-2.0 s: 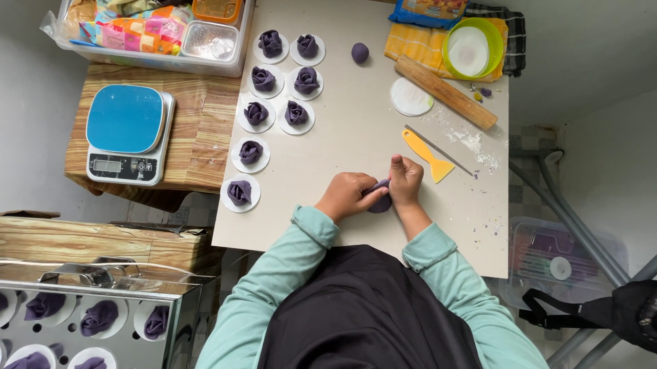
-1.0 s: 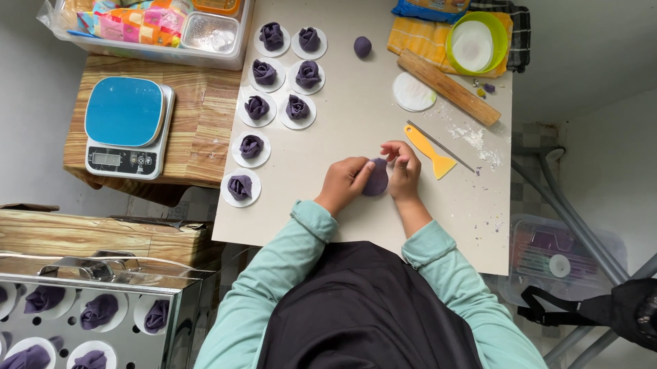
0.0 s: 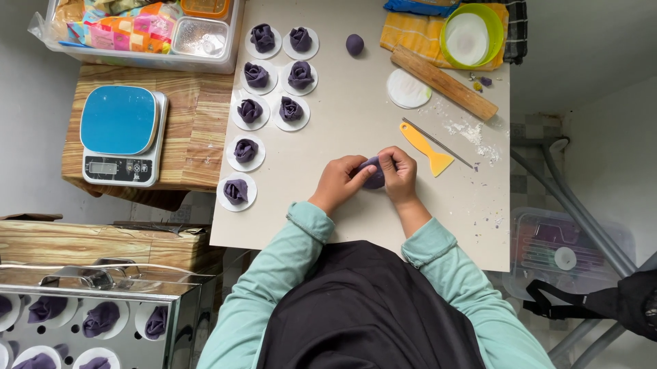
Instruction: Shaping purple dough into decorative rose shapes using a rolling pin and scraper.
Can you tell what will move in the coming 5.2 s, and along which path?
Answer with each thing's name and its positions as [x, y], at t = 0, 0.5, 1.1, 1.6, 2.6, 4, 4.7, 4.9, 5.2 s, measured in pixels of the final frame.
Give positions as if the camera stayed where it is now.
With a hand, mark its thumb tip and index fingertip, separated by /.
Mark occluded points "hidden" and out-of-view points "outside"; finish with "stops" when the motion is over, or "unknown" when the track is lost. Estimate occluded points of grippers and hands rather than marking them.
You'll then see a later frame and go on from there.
purple dough disc: [373, 172] [369, 163] [365, 155] [365, 158] [372, 159] [374, 161] [367, 169] [362, 167] [372, 169]
left hand: [374, 166]/[369, 172] [369, 161]/[365, 156] [365, 153]/[362, 144] [353, 148]/[354, 155] [375, 169]/[368, 155] [370, 164]/[367, 167] [365, 165]/[350, 182] [360, 158]/[341, 156] [389, 190]/[383, 154]
right hand: [384, 150]/[377, 160] [382, 149]/[379, 156] [374, 151]/[373, 158] [377, 155]/[373, 139] [382, 151]/[379, 150] [391, 141]/[385, 144] [373, 147]/[367, 144] [383, 140]/[383, 132] [443, 103]/[458, 80]

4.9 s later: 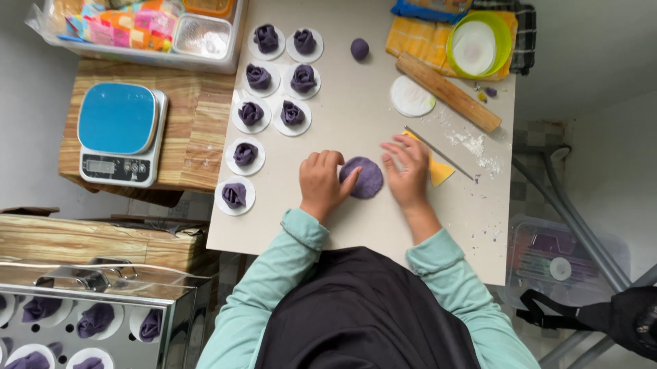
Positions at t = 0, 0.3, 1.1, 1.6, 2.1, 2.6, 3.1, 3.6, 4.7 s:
wooden rolling pin: [449, 93] [443, 86] [366, 168] [369, 182] [369, 181] [369, 161] [370, 172] [371, 152] [373, 189]
left hand: [359, 169]/[341, 166] [387, 201]/[383, 165] [338, 152]/[333, 122] [342, 167]/[342, 128] [352, 164]/[338, 125] [350, 122]/[337, 85] [348, 148]/[337, 115] [356, 102]/[333, 63] [350, 185]/[337, 156]
right hand: [383, 152]/[383, 144] [445, 115]/[461, 92] [380, 176]/[387, 160] [387, 171]/[390, 147] [385, 170]/[390, 143] [386, 136]/[403, 105] [386, 156]/[397, 129] [382, 119]/[407, 78] [389, 195]/[404, 164]

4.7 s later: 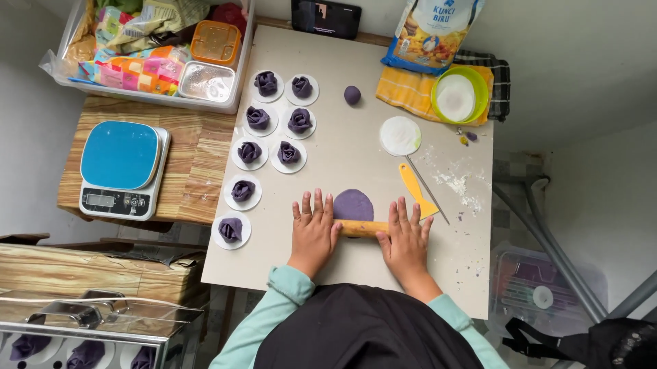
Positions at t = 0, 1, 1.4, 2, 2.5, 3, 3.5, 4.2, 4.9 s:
wooden rolling pin: [362, 229] [362, 202] [363, 199] [364, 216] [363, 231] [364, 210] [366, 200] [365, 200] [365, 209]
left hand: [342, 223]/[330, 196] [350, 173]/[329, 141] [344, 158]/[317, 128] [347, 199]/[331, 170] [345, 236]/[331, 206] [350, 192]/[330, 159] [352, 167]/[326, 136] [352, 171]/[335, 144] [348, 190]/[333, 161]
right hand: [378, 233]/[391, 205] [375, 185]/[392, 153] [374, 175]/[398, 144] [379, 205]/[387, 178] [377, 241]/[389, 212] [378, 193]/[388, 169] [376, 177]/[394, 151] [379, 179]/[393, 154] [377, 195]/[389, 168]

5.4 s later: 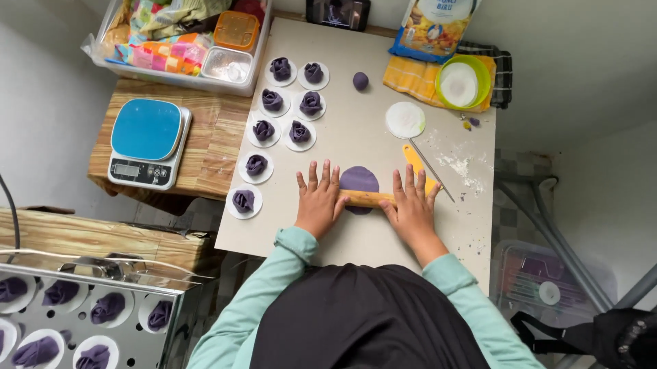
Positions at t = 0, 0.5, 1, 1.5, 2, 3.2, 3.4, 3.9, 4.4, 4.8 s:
purple dough disc: [359, 188] [359, 188] [359, 188] [359, 188] [359, 188] [366, 202] [366, 208] [371, 208] [357, 195] [360, 194]
wooden rolling pin: [370, 200] [369, 208] [371, 191] [373, 182] [370, 207] [430, 188] [430, 188] [429, 191] [423, 189] [423, 187]
left hand: [350, 197]/[338, 168] [346, 215]/[338, 185] [358, 181]/[342, 148] [358, 162]/[339, 132] [349, 214]/[339, 184] [363, 191]/[362, 188] [362, 205]/[360, 200] [357, 188]/[354, 181] [360, 214]/[336, 174] [369, 220]/[342, 172]
right hand: [381, 203]/[395, 172] [380, 218]/[398, 189] [381, 183]/[398, 156] [383, 167]/[397, 142] [380, 219]/[388, 197] [427, 214]/[441, 199] stops

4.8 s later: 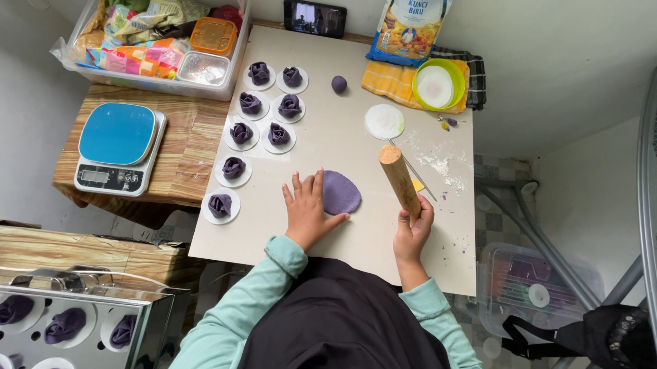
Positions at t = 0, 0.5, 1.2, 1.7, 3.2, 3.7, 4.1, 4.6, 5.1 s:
purple dough disc: [339, 193] [343, 191] [336, 189] [331, 183] [352, 191] [351, 190] [344, 191] stops
wooden rolling pin: [401, 183] [401, 183] [400, 182] [398, 181] [400, 181] [397, 183] [392, 184] [379, 185] [374, 185]
left hand: [349, 218]/[319, 169] [360, 206]/[342, 172] [364, 192]/[351, 167] [358, 191]/[360, 175] [361, 193]/[356, 165] [365, 201]/[353, 165] [333, 183]/[324, 154] [322, 183]/[324, 153] [321, 194]/[313, 157]
right hand: [403, 209]/[417, 195] [402, 208]/[418, 194] [401, 208]/[417, 194] [401, 208]/[416, 194] [401, 208]/[417, 192] [400, 207]/[416, 193] [396, 206]/[412, 192] [389, 208]/[405, 194] [385, 208]/[400, 194]

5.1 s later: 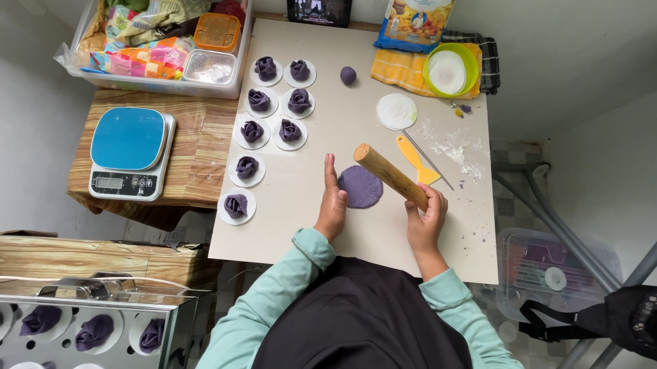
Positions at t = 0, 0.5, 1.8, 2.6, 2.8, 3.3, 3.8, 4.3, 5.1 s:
wooden rolling pin: [393, 178] [364, 190] [364, 189] [364, 169] [364, 168] [362, 192] [362, 189] [363, 172] [362, 201]
left hand: [342, 190]/[331, 153] [342, 163]/[324, 136] [344, 179]/[327, 152] [353, 139]/[331, 108] [352, 138]/[330, 107] [350, 197]/[330, 165] [354, 192]/[330, 159] [357, 155]/[332, 122] [339, 211]/[334, 190]
right hand: [405, 201]/[420, 186] [376, 201]/[384, 184] [378, 192]/[389, 165] [373, 146]/[386, 125] [373, 144]/[386, 124] [372, 199]/[383, 173] [376, 189]/[383, 163] [377, 154]/[384, 129] [374, 210]/[379, 189]

